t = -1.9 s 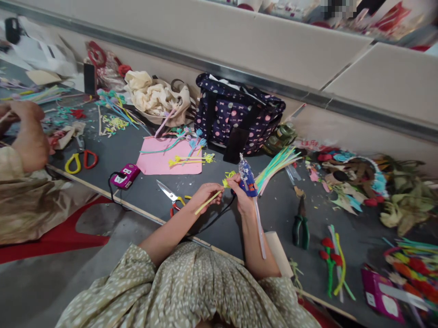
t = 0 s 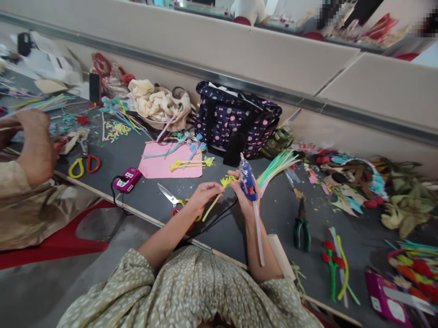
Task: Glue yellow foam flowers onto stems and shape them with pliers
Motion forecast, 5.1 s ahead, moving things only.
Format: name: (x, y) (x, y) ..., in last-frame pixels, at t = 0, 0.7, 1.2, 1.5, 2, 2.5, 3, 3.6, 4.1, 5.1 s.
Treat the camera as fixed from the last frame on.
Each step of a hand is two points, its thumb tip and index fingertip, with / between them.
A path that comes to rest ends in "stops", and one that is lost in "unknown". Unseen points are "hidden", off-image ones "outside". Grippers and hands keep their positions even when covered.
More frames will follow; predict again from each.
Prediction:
blue hot glue gun: (248, 180) (261, 185) (256, 181) (254, 182) (234, 190) (229, 192) (231, 193) (233, 196) (233, 196) (230, 194)
yellow flower on a stem: (218, 195) (214, 180) (214, 186) (210, 184) (212, 179) (214, 181) (215, 184) (216, 185) (217, 185) (212, 183)
left hand: (224, 189)/(222, 192) (216, 180)/(218, 184) (217, 179)/(216, 182) (215, 178)/(213, 181) (214, 174)/(212, 176) (215, 174)/(214, 177) (217, 177)/(215, 180) (218, 178)/(216, 182) (219, 178)/(217, 182) (214, 177)/(213, 180)
right hand: (234, 182)/(238, 183) (244, 184)/(248, 190) (241, 182)/(245, 184) (244, 182)/(242, 182) (225, 194)/(225, 192) (220, 197)/(221, 196) (221, 199)/(223, 199) (220, 200)/(226, 203) (221, 199)/(226, 200) (221, 197)/(225, 198)

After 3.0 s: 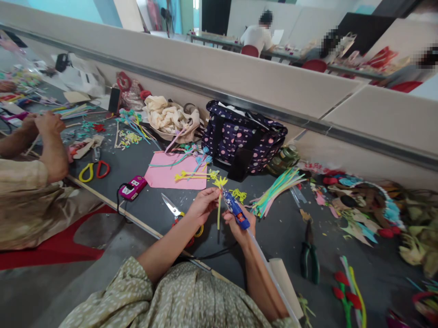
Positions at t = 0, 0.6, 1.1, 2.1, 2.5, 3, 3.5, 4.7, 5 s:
blue hot glue gun: (235, 210) (237, 212) (237, 213) (234, 211) (259, 199) (236, 194) (236, 194) (251, 198) (260, 197)
yellow flower on a stem: (220, 199) (221, 199) (222, 200) (217, 198) (210, 192) (208, 195) (208, 197) (222, 205) (214, 212)
left hand: (222, 192)/(220, 195) (224, 193)/(221, 197) (224, 194)/(222, 196) (219, 192)/(218, 194) (212, 186)/(211, 188) (209, 189)/(209, 189) (210, 190)/(209, 190) (224, 198)/(222, 198) (223, 206)/(220, 207)
right hand: (225, 215)/(227, 215) (224, 216)/(230, 219) (225, 215)/(229, 217) (224, 213)/(229, 214) (249, 202)/(251, 202) (233, 200)/(237, 197) (231, 198)/(234, 197) (235, 201)/(240, 203) (242, 202)/(249, 204)

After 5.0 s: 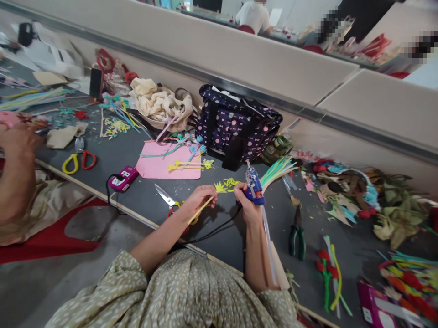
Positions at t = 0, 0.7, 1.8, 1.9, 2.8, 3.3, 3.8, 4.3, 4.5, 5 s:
blue hot glue gun: (254, 185) (247, 188) (242, 191) (242, 191) (241, 193) (239, 194) (271, 196) (250, 200) (247, 200) (246, 200)
yellow flower on a stem: (209, 200) (210, 206) (210, 206) (210, 207) (210, 207) (210, 208) (217, 190) (219, 189) stops
left hand: (217, 195)/(215, 196) (219, 201)/(217, 203) (219, 202)/(217, 204) (219, 202)/(217, 204) (218, 204)/(217, 205) (219, 204)/(218, 205) (220, 192)/(219, 195) stops
right hand: (236, 190)/(243, 192) (232, 195)/(240, 195) (230, 197)/(234, 196) (230, 198)/(234, 196) (230, 200)/(234, 197) (231, 201)/(232, 198) (246, 194)/(255, 196) (231, 196)/(235, 193) stops

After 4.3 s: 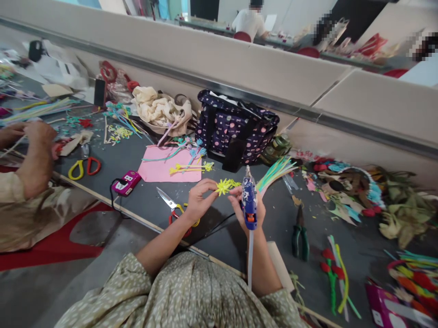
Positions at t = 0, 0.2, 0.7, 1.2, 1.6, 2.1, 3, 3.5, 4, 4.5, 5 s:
blue hot glue gun: (249, 200) (246, 200) (246, 200) (245, 201) (259, 204) (259, 202) (243, 193) (237, 196) stops
yellow flower on a stem: (219, 190) (220, 189) (222, 190) (222, 191) (214, 189) (211, 184) (211, 187) (211, 188) stops
left hand: (220, 192)/(220, 193) (221, 193)/(220, 194) (222, 194)/(221, 195) (222, 195)/(223, 196) (214, 189)/(218, 190) (213, 187)/(215, 188) (212, 181)/(213, 182) (213, 181)/(213, 182) (215, 182)/(216, 183) stops
right hand: (231, 196)/(234, 193) (229, 196)/(232, 191) (231, 196)/(234, 191) (233, 197)/(235, 191) (238, 196)/(242, 195) (240, 197)/(247, 202) (234, 196)/(232, 197) (226, 201)/(224, 205) (224, 201)/(223, 205) (223, 201)/(224, 205) (223, 202)/(228, 209)

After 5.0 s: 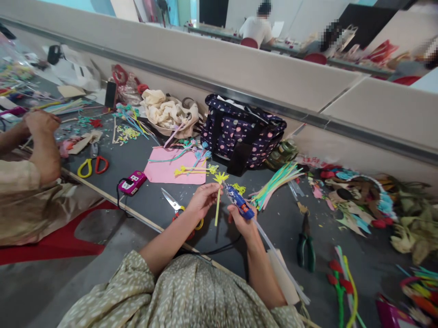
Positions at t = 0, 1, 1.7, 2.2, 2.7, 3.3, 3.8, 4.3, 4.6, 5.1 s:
blue hot glue gun: (240, 202) (237, 203) (247, 188) (239, 182) (230, 181) (252, 182) (258, 183) (251, 183) stops
yellow flower on a stem: (219, 194) (218, 194) (206, 189) (201, 187) (199, 186) (210, 190) (215, 197) (219, 201) stops
left hand: (221, 186)/(221, 188) (221, 186)/(220, 189) (207, 182)/(208, 183) (201, 180)/(201, 181) (200, 180)/(200, 181) (212, 184)/(213, 183) (220, 191)/(220, 191) (225, 196)/(226, 197) stops
right hand: (228, 205)/(233, 213) (226, 206)/(227, 207) (240, 193)/(244, 193) (234, 187)/(238, 185) (229, 188)/(231, 185) (237, 184)/(241, 184) (239, 185)/(245, 188) (234, 185)/(239, 189) stops

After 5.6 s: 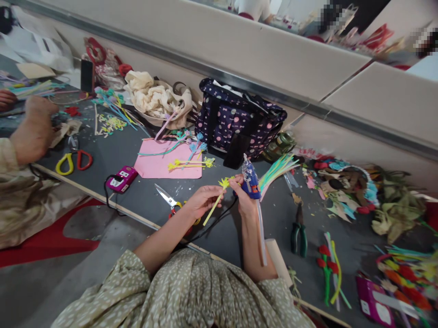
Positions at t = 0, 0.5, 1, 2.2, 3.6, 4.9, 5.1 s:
blue hot glue gun: (250, 179) (250, 179) (256, 181) (248, 186) (249, 191) (238, 197) (236, 198)
yellow flower on a stem: (217, 198) (217, 198) (217, 196) (220, 196) (215, 165) (225, 182) (226, 186)
left hand: (224, 192)/(225, 192) (225, 193)/(224, 194) (224, 190)/(221, 191) (226, 194)/(224, 196) (218, 165)/(216, 167) (227, 176)/(224, 179) (228, 178)/(225, 182)
right hand: (232, 182)/(239, 185) (232, 181)/(238, 184) (237, 182)/(243, 186) (237, 187)/(238, 187) (241, 191)/(234, 192) unknown

